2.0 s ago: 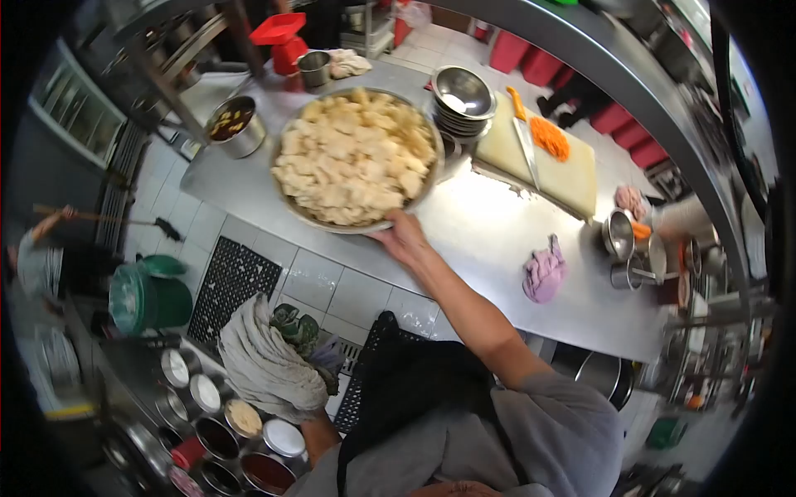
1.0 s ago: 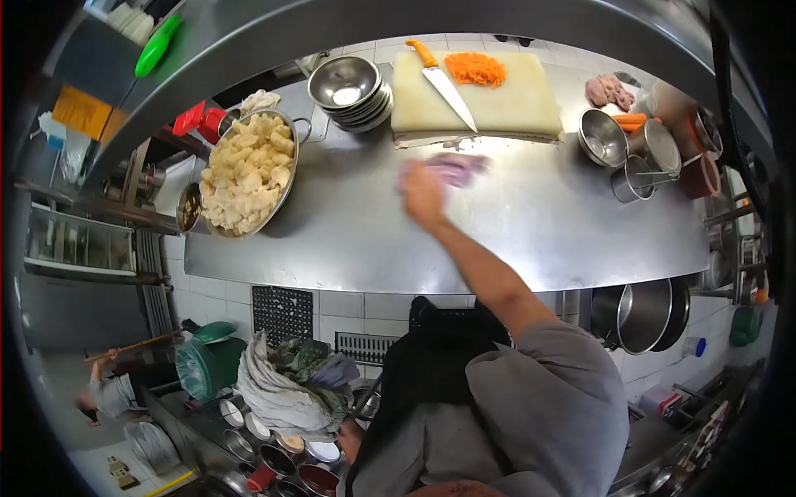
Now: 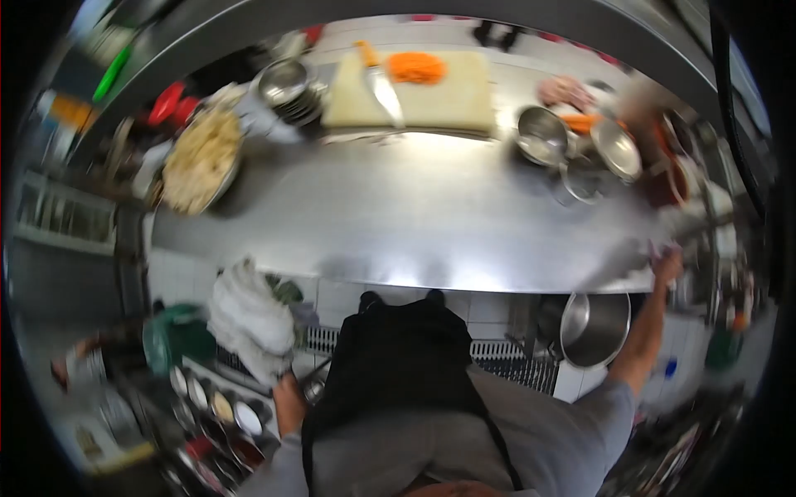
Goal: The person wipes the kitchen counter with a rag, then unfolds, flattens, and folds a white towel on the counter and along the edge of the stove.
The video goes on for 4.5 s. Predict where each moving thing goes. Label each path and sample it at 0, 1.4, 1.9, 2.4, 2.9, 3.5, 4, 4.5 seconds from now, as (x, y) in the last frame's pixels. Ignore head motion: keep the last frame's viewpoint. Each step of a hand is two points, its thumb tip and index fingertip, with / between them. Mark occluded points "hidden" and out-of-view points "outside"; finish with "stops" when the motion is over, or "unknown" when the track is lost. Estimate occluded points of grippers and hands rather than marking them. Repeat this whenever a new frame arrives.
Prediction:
pink rag: (659, 255) (652, 239) stops
bundle of white and coloured cloths: (255, 319) (279, 190) stops
long white towel: hidden (200, 218) (134, 346) (298, 392) (314, 434) (329, 439) (324, 422) (374, 403)
left hand: (290, 374)/(288, 371) (174, 188)/(177, 181) (114, 323)/(119, 307) (306, 427)/(291, 405) (317, 462)/(294, 451) (318, 460)/(320, 448) (284, 435)/(285, 430) (341, 427)/(342, 424)
right hand: (655, 243)/(657, 241) (344, 233)/(343, 217) (268, 308)/(252, 266) (289, 357)/(283, 340) (341, 433)/(312, 398) (350, 438)/(329, 414) (364, 374)/(352, 373) (414, 386)/(412, 381)

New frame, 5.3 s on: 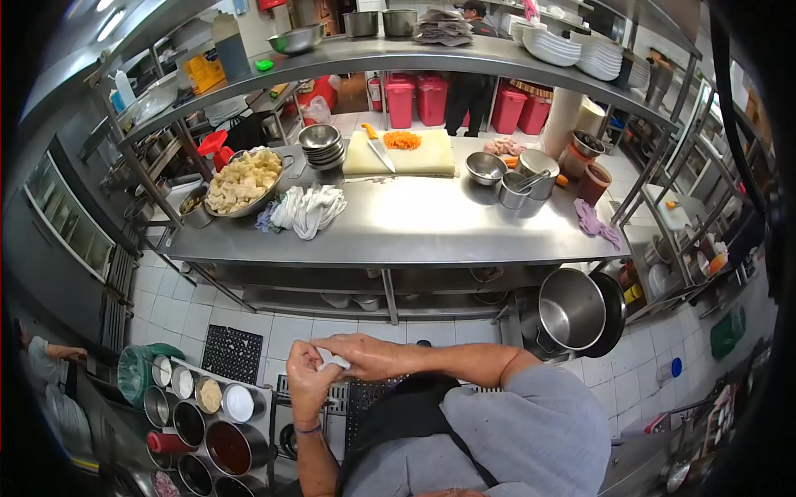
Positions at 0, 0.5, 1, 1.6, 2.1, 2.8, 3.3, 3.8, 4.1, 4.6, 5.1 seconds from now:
long white towel: (333, 363) (379, 356) (486, 303) (480, 267) (456, 239) (454, 220) (450, 233) (456, 221) (452, 227) (444, 221) (434, 219)
left hand: (342, 365)/(319, 355) (376, 354)/(367, 336) (411, 374)/(408, 369) (349, 295)/(346, 298) (347, 207)/(343, 210) (364, 209)/(358, 200) (432, 270)/(431, 258) (429, 230)/(425, 232) (426, 223)/(419, 224) (381, 270)/(375, 259) (355, 234)/(356, 231)
right hand: (338, 372)/(311, 343) (339, 335)/(329, 331) (496, 233)/(493, 224) (584, 206)/(580, 210) (545, 208)/(547, 208) (548, 211)/(553, 204) (475, 268)/(470, 261) (478, 227)/(479, 230) (473, 223)/(475, 224) (439, 225)/(438, 225) (418, 225)/(416, 224)

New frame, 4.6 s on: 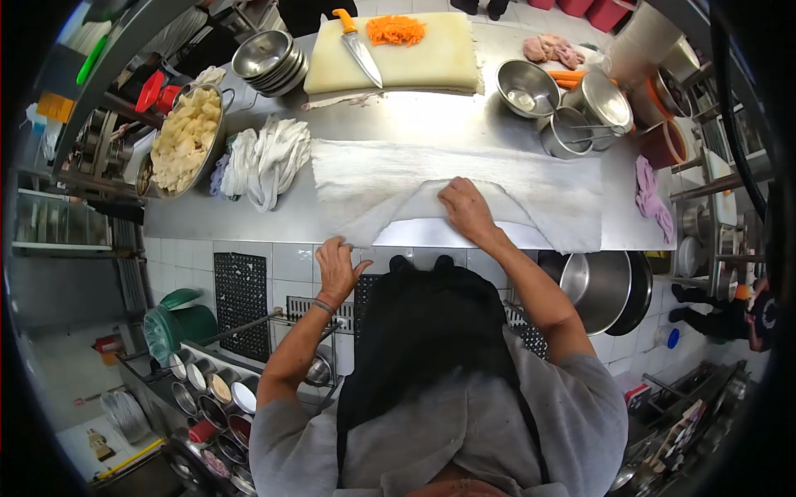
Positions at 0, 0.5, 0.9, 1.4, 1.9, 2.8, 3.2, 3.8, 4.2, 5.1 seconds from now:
long white towel: (454, 186) (439, 187) (439, 191) (457, 189) (502, 191) (495, 185) (487, 186) (477, 189) (481, 196) (501, 204)
left hand: (363, 256)/(352, 245) (322, 215)/(322, 208) (329, 183)/(324, 182) (318, 184)/(304, 174) (482, 191)/(486, 182) (524, 187)/(518, 186) (461, 159)/(460, 144) (457, 180)/(457, 170) (457, 218)/(456, 212) (528, 208)/(526, 202)
right hand: (446, 198)/(444, 197) (414, 187)/(411, 186) (407, 180)/(408, 180) (473, 218)/(476, 216) (568, 260)/(577, 255) (611, 200)/(610, 207) (576, 179)/(577, 172) (501, 181)/(502, 171) (502, 218)/(503, 220) (609, 199)/(608, 197)

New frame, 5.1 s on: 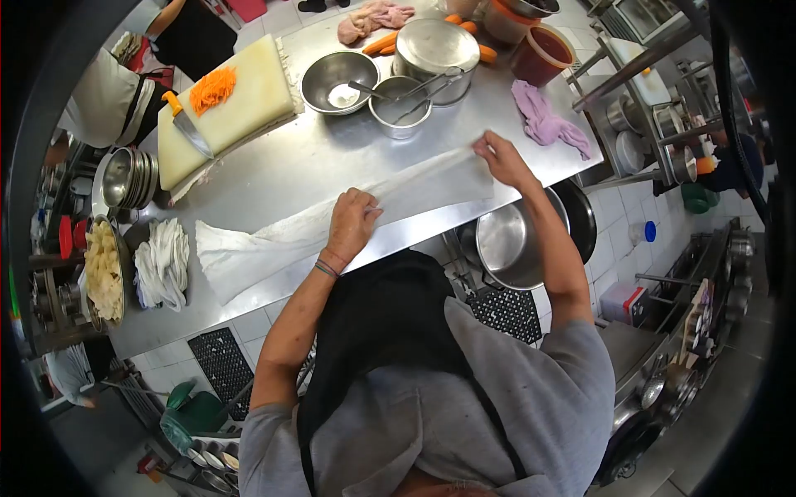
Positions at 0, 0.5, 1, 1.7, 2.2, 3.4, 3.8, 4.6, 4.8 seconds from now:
long white towel: (348, 221) (335, 225) (315, 231) (288, 247) (324, 233) outside outside outside outside
left hand: (379, 211)/(373, 206) (370, 230)/(372, 225) (204, 241)/(202, 238) (216, 284)/(210, 281) (221, 265)/(215, 271) outside (493, 493)/(500, 484) (502, 485)/(515, 478) (498, 485)/(508, 477)
right hand: (479, 152)/(477, 150) (495, 186)/(484, 186) (269, 248)/(267, 239) (309, 239)/(308, 232) (475, 161)/(493, 158) outside outside outside outside

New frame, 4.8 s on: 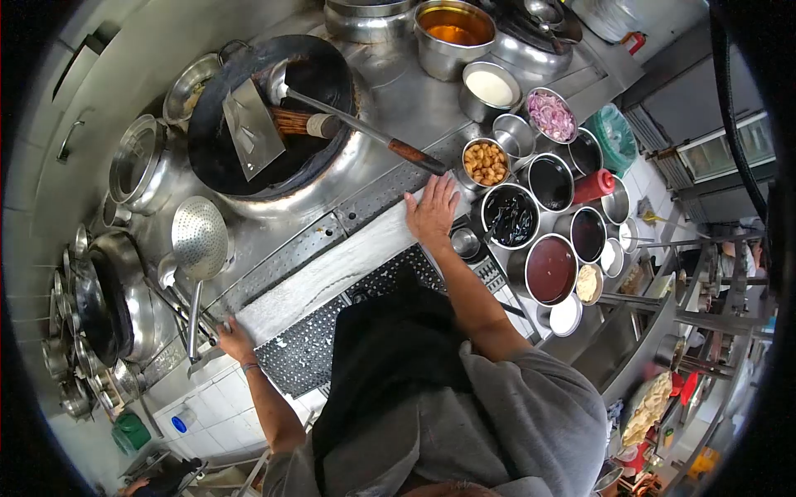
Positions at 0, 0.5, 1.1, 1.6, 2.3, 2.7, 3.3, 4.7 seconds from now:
long white towel: (333, 268) (338, 266) (350, 257) (309, 282) (307, 287) (313, 280) (326, 278) (430, 272)
left hand: (230, 315)/(225, 325) (232, 317)/(225, 325) (231, 317)/(226, 324) (226, 326)/(223, 326) (286, 334)/(258, 301) (287, 336)/(260, 304) (351, 300)/(335, 262) (451, 357)/(467, 337)
right hand: (407, 195)/(437, 175) (417, 191)/(442, 176) (490, 150)/(505, 148) (392, 223)/(391, 204) (305, 325)/(273, 301) (307, 314)/(288, 277) (360, 234)/(365, 204) (530, 429)/(532, 426)

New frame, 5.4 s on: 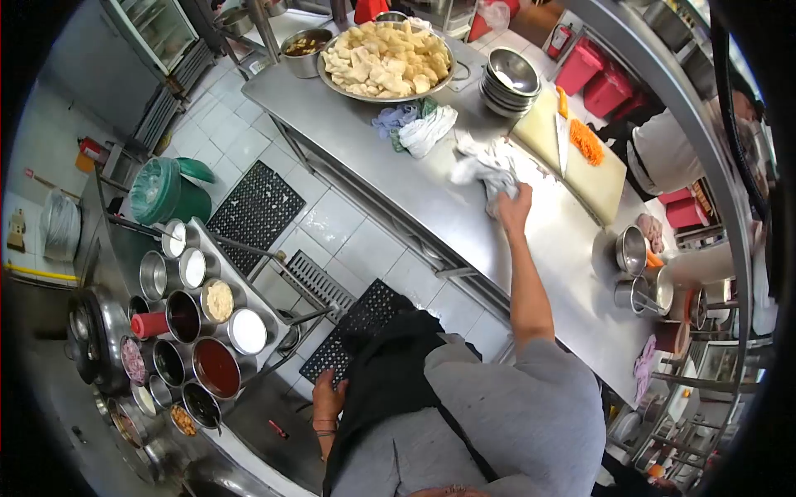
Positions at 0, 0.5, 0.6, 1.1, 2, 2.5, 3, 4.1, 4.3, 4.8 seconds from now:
small white cloth: (488, 171) (512, 116) (520, 109) (452, 162) (452, 162) hidden hidden hidden hidden hidden
small white cloth: hidden hidden hidden hidden (491, 149) (471, 166) (471, 166) (471, 166) hidden hidden
small off-white cloth: hidden hidden hidden (492, 207) (492, 207) (488, 226) (367, 303) (323, 296) (376, 364) (300, 445)
left hand: (345, 381)/(333, 367) (337, 366)/(327, 352) (342, 368)/(331, 354) (347, 369)/(337, 354) (345, 360)/(338, 343) (353, 334)/(351, 319) (334, 284)/(366, 275) (332, 357)/(333, 349) (361, 382)/(362, 372) (305, 464)/(300, 454)
right hand: (503, 191)/(511, 183) (530, 110)/(535, 105) (538, 87)/(543, 83) (466, 198)/(470, 152) (539, 112)/(529, 121) (493, 227)/(493, 224) (401, 342)/(409, 328) (386, 329)/(362, 335) (410, 334)/(391, 343) (292, 427)/(290, 429)

